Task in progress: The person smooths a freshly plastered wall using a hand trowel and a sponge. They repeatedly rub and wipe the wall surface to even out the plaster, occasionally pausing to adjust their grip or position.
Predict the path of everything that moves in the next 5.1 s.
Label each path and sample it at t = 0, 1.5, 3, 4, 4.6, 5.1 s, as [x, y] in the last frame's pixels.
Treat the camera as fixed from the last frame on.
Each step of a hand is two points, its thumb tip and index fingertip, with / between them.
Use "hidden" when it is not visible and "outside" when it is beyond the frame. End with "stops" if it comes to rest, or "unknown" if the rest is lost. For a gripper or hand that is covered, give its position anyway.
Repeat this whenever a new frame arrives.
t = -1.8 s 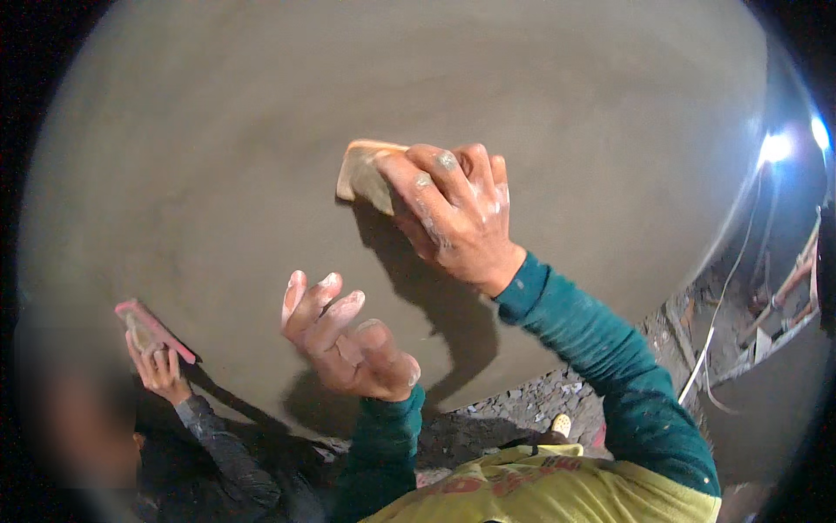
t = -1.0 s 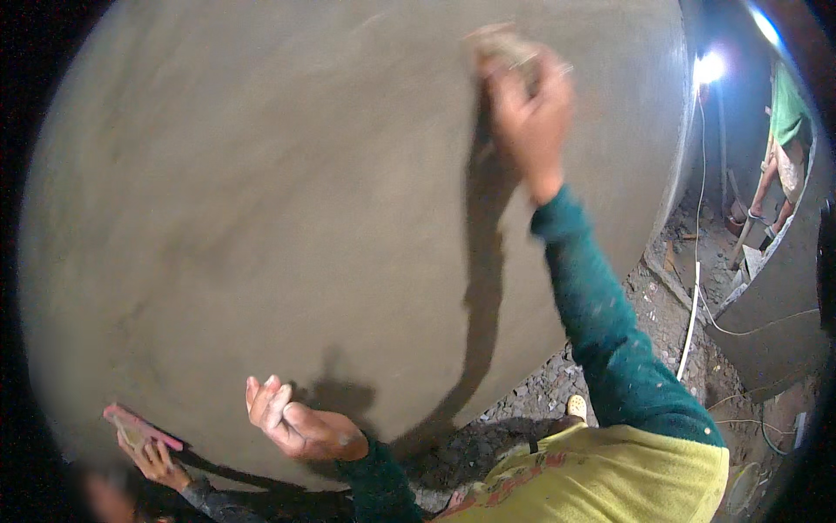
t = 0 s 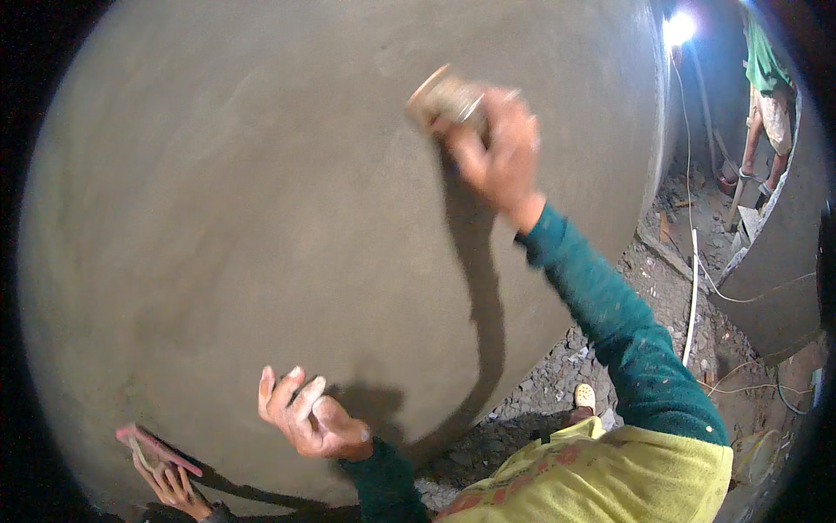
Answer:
small wooden hand float with block handle: [448, 105] hidden [588, 515] [631, 509] outside [633, 510]
left hand: [303, 404]/[307, 385] [456, 287]/[463, 275] [615, 395]/[612, 388] [601, 440]/[583, 436] [600, 433]/[586, 430] [582, 424]/[568, 422]
right hand: [446, 140]/[464, 99] [544, 88]/[560, 77] [594, 519]/outside [629, 509]/[634, 515] outside [632, 514]/[638, 516]

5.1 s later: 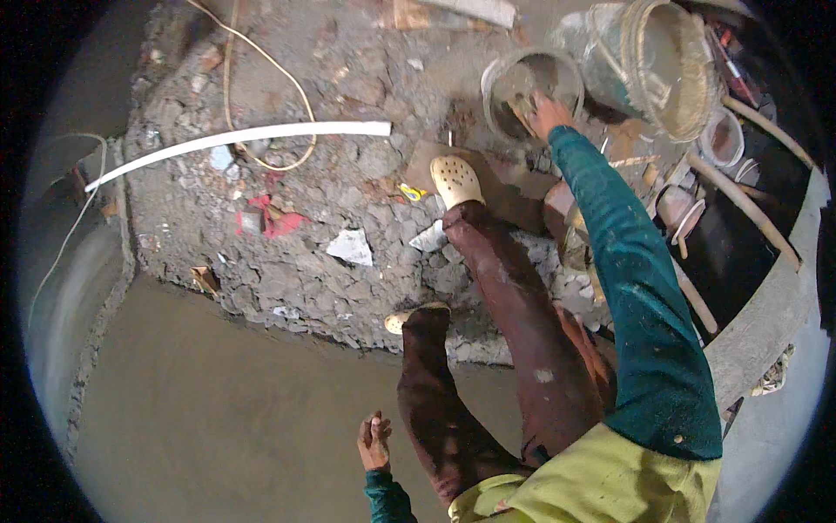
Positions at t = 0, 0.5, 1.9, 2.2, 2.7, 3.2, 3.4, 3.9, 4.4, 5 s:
small wooden hand float with block handle: [525, 112] [521, 107] outside outside outside outside outside hidden outside hidden
left hand: [374, 419]/[379, 415] [384, 401]/[388, 397] outside outside outside outside outside outside outside outside
right hand: [537, 115]/[541, 93] [523, 111]/[531, 103] outside outside outside outside unknown

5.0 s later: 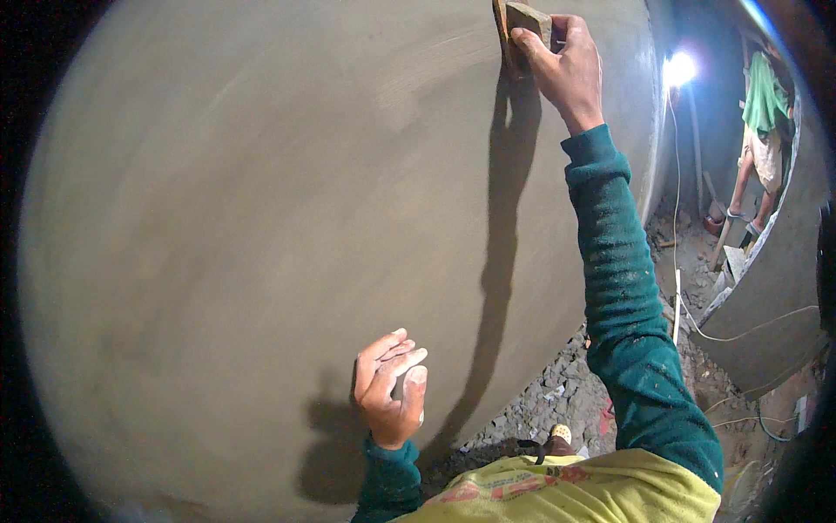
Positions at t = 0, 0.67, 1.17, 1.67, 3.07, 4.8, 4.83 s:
small wooden hand float with block handle: [521, 34] [555, 46] [440, 65] [424, 103] [385, 156] [530, 20] [502, 30]
left hand: [418, 369]/[418, 353] [444, 357]/[443, 342] [437, 368]/[436, 354] [443, 381]/[443, 366] [451, 386]/[451, 377] [446, 363]/[437, 345] [434, 362]/[423, 344]
right hand: [517, 32]/[549, 22] [558, 43]/[570, 35] [448, 76]/[471, 44] [437, 136]/[461, 96] [404, 161]/[443, 120] [505, 44]/[488, 12] [492, 49]/[474, 13]

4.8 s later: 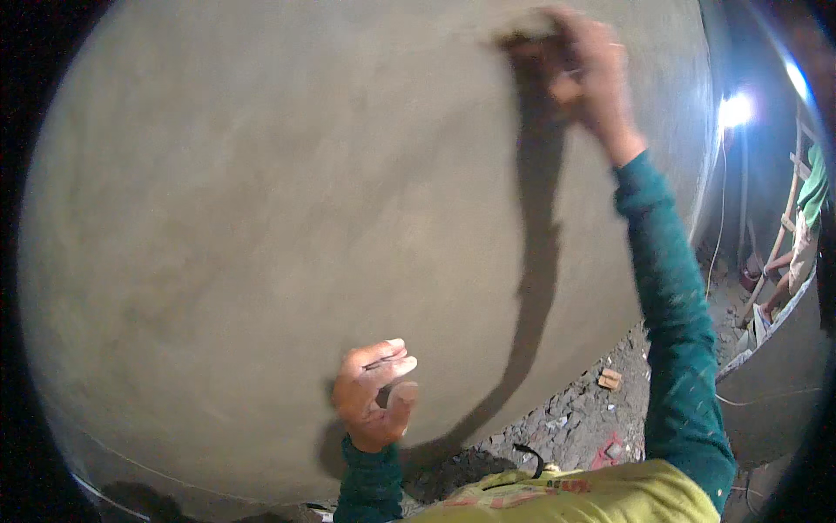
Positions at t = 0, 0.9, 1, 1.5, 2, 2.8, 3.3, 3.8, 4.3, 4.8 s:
small wooden hand float with block handle: [533, 42] [519, 5] [519, 26] [516, 137] [417, 127] [334, 244] [269, 179] [366, 190] [364, 78] [466, 149]
left hand: [417, 378]/[408, 360] [425, 369]/[410, 347] [407, 362]/[397, 342] [393, 363]/[378, 352] [378, 362]/[369, 353] [346, 406]/[335, 390] [311, 416]/[312, 401] [296, 427]/[292, 407] [295, 416]/[301, 403] [304, 425]/[315, 410]
right hand: [521, 62]/[503, 20] [534, 17]/outside [529, 21]/outside [531, 148]/[545, 114] [446, 174]/[445, 118] [366, 266]/[344, 229] [313, 217]/[288, 153] [388, 220]/[385, 176] [374, 126]/[408, 58] [464, 185]/[495, 134]

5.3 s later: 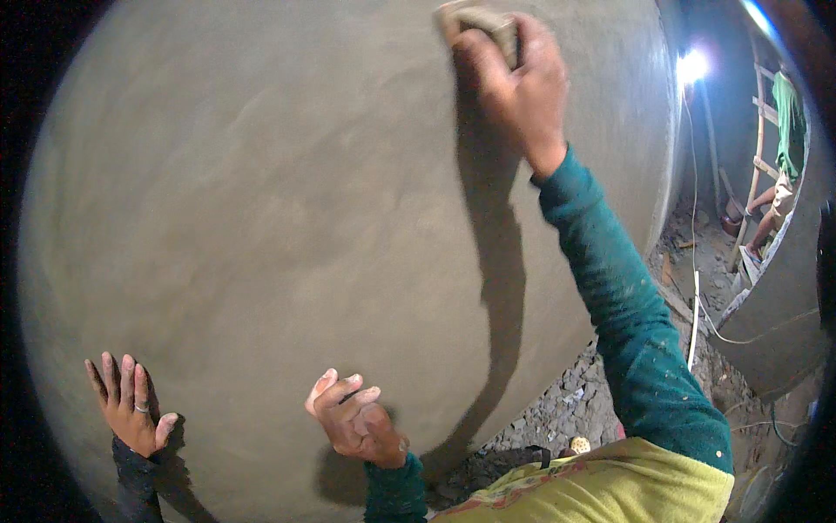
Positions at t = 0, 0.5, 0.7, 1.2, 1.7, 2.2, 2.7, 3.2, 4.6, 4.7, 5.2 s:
small wooden hand float with block handle: [477, 31] [499, 151] [488, 134] [497, 81] [503, 107] [508, 33] [523, 40] [456, 22] [409, 266] [416, 271] [355, 222]
right hand: [464, 54]/[498, 21] [504, 168]/[526, 124] [503, 183]/[527, 124] [490, 113]/[513, 72] [507, 129]/[522, 93] [502, 46]/[526, 26] [519, 53]/[533, 32] [461, 37]/[476, 17] [443, 289]/[414, 243] [462, 301]/[431, 256] [577, 312]/[562, 308]

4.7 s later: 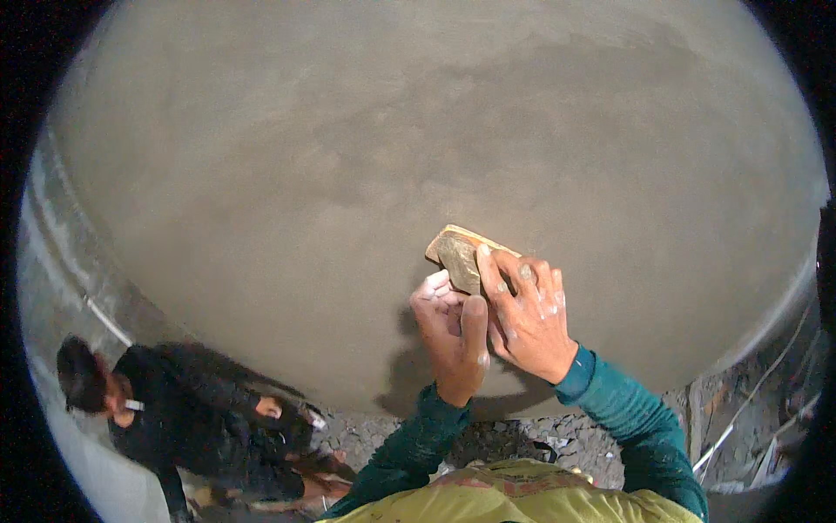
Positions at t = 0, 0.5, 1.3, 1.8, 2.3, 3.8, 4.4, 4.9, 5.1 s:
small wooden hand float with block handle: [464, 260] [404, 196] [382, 97] [398, 70] [476, 86] [532, 91] [598, 66] [583, 87] [591, 90]
left hand: [475, 295]/[444, 270] [426, 193]/[366, 188] [416, 107]/[356, 94] [425, 87]/[371, 77] [505, 105]/[455, 87] [539, 103]/[501, 66] [591, 98]/[581, 51] [595, 107]/[573, 73] [596, 119]/[577, 84]
right hand: [490, 312]/[481, 257] [595, 393]/[586, 379] [598, 391]/[594, 389] [579, 402]/[577, 399] [572, 402]/[567, 400] [680, 284]/[673, 267] [642, 307]/[634, 300] [644, 325]/[639, 319] [633, 319]/[627, 313]

